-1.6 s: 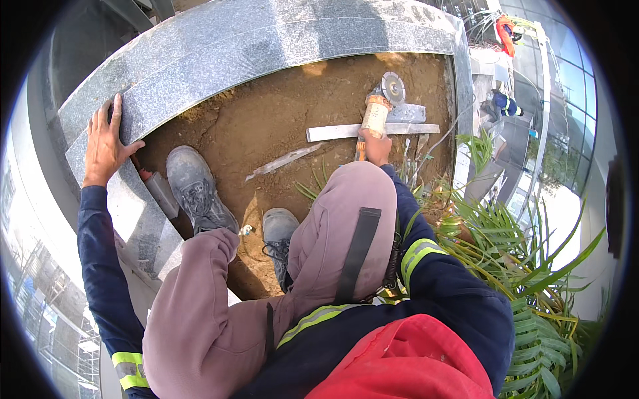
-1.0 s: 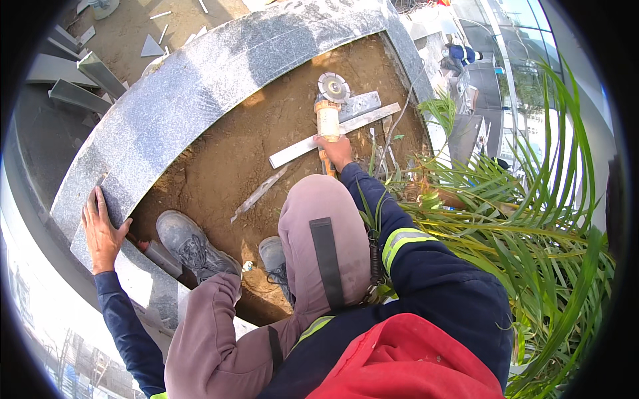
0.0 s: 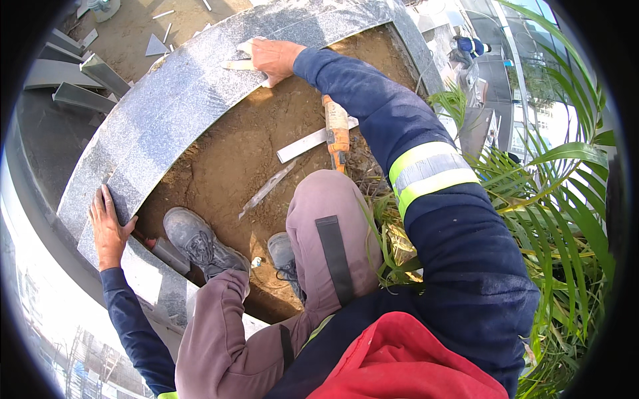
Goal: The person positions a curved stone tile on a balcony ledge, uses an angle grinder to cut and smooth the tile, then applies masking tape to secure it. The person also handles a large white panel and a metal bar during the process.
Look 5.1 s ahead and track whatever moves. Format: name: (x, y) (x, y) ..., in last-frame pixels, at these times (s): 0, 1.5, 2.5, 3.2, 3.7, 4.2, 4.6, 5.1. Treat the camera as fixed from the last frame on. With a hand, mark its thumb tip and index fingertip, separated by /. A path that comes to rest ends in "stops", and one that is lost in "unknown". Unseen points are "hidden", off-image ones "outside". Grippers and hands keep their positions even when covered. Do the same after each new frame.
curved gray stone tile: (203, 106) (175, 127) (185, 98) (149, 171) (165, 136) (176, 129) stops
roll of masking tape: hidden hidden (283, 349) (182, 217) (182, 149) (183, 163) (169, 183) (151, 194)
left hand: (127, 220)/(102, 185) (136, 212)/(108, 177) (280, 343)/(282, 346) (163, 228)/(149, 211) (139, 162)/(106, 151) (143, 248)/(117, 243) (197, 221)/(178, 206) (133, 233)/(133, 230)
right hand: (266, 80)/(220, 66) (274, 73)/(228, 56) (274, 66)/(232, 45) (181, 215)/(179, 205) (185, 149)/(184, 140) (183, 163)/(181, 153) (169, 185)/(167, 170) (164, 216)/(152, 184)

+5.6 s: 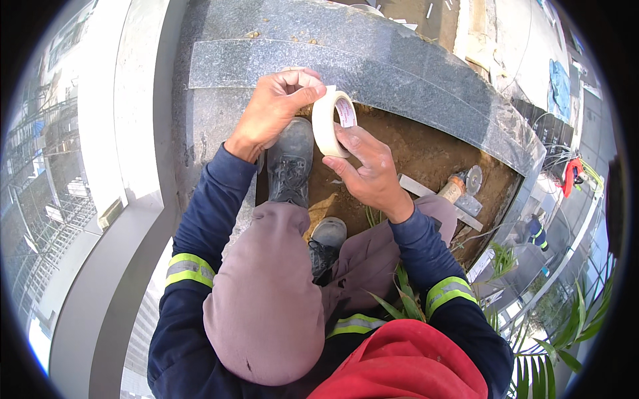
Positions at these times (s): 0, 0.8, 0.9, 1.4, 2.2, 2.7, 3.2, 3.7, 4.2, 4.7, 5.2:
roll of masking tape: (334, 124) (263, 145) (255, 145) (250, 134) (239, 148) (252, 143) (254, 141) (259, 139) (261, 139) (262, 144) (206, 198)
left hand: (319, 86)/(324, 90) (265, 67)/(260, 60) (263, 51)/(256, 43) (269, 34)/(262, 32) (286, 34)/(281, 27) (278, 35)/(271, 32) (276, 37)/(273, 17) (275, 39)/(273, 11) (270, 72)/(259, 23) (275, 89)/(253, 30) unknown
right hand: (326, 161)/(330, 126) (258, 134)/(256, 139) (253, 125)/(248, 137) (256, 106)/(250, 120) (261, 113)/(259, 127) (269, 112)/(260, 129) (269, 110)/(262, 124) (270, 110)/(262, 123) (271, 112)/(259, 127) (265, 113)/(255, 125) (204, 159)/(196, 172)

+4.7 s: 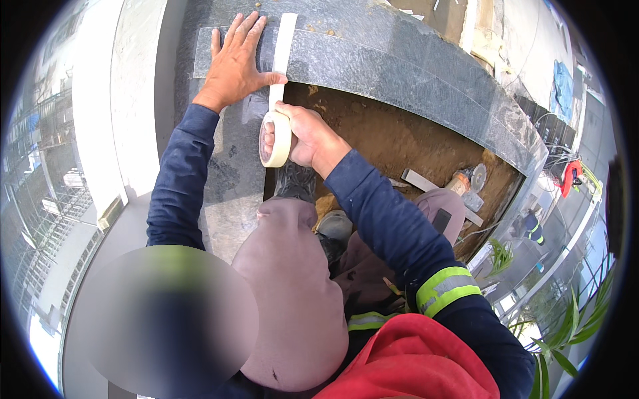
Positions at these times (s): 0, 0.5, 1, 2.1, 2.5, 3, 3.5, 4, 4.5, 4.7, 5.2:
roll of masking tape: (275, 140) (214, 198) (246, 163) (234, 205) stops
torn scrap of masking tape: hidden hidden hidden hidden hidden hidden (299, 17) (430, 62) (406, 135) (410, 139) (350, 115)
right hand: (275, 105)/(264, 118) (209, 154)/(201, 168) (244, 194)/(252, 182) (326, 56)/(329, 38) (279, 19)/(279, 20) (282, 23)/(291, 20) (288, 26)/(286, 14) (418, 58)/(424, 51) (406, 138)/(401, 141) (407, 149)/(402, 142) (395, 157)/(401, 127)

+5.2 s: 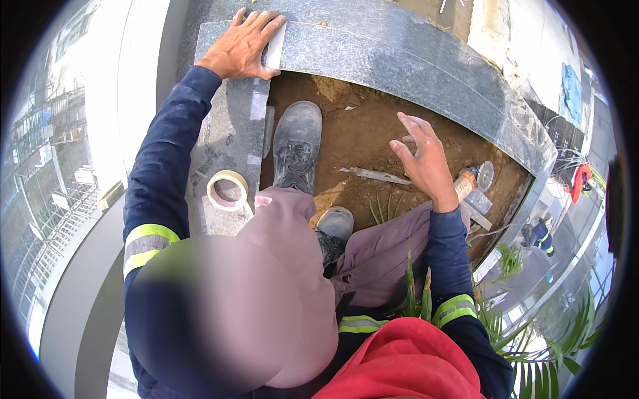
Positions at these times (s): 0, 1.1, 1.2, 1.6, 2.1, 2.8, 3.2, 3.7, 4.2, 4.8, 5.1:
left hand: (277, 68)/(286, 17) (238, 104)/(233, 84) (245, 92)/(239, 72) (254, 104)/(249, 83) (267, 122)/(264, 103) (307, 146)/(306, 129) (327, 142)/(323, 127) (317, 143)/(318, 127) (306, 139)/(308, 124) (314, 134)/(317, 122) (313, 132)/(316, 120)
right hand: (394, 146)/(399, 116) (394, 144)/(399, 115) (397, 144)/(402, 116) (406, 140)/(414, 112) (472, 184)/(471, 190) (450, 182)/(455, 191) (448, 183)/(458, 193) (449, 182)/(460, 194) (446, 184)/(457, 196) (442, 183)/(454, 194) (442, 179)/(453, 192)

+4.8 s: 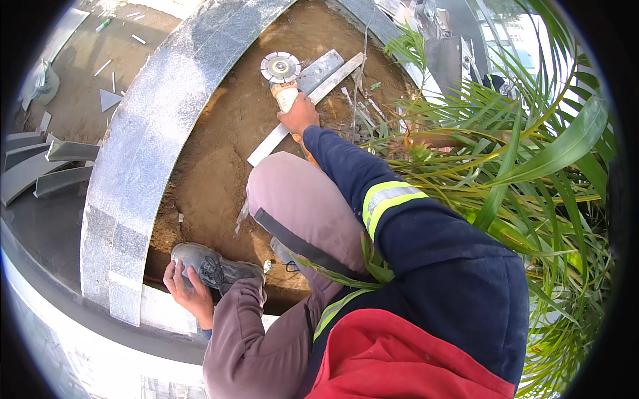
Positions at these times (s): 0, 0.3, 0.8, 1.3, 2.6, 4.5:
left hand: (188, 269)/(179, 263) (186, 268)/(178, 262) (156, 282)/(147, 274) (164, 389)/(163, 382) (96, 4)/(84, 29) (520, 51)/(514, 46)
right hand: (280, 116)/(299, 100) (276, 115)/(296, 101) (283, 135)/(300, 102) (508, 92)/(508, 77) (529, 150)/(523, 143) (558, 157)/(557, 156)

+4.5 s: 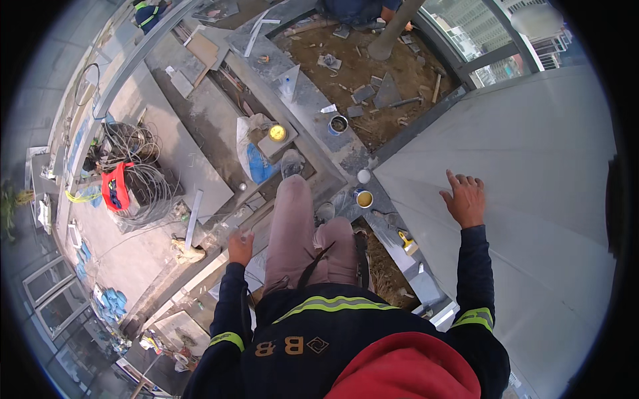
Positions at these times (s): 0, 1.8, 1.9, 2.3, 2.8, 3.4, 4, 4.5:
flat metal bar: (256, 27) (257, 20) (257, 22) (248, 25) outside (450, 131) (407, 318) (408, 371)
left hand: (252, 235)/(246, 231) (250, 39)/(244, 39) (249, 39)/(244, 40) (238, 39)/(235, 43) (291, 68)/(291, 74) (372, 124)/(371, 123) (458, 267)/(468, 276) (501, 262)/(506, 270)

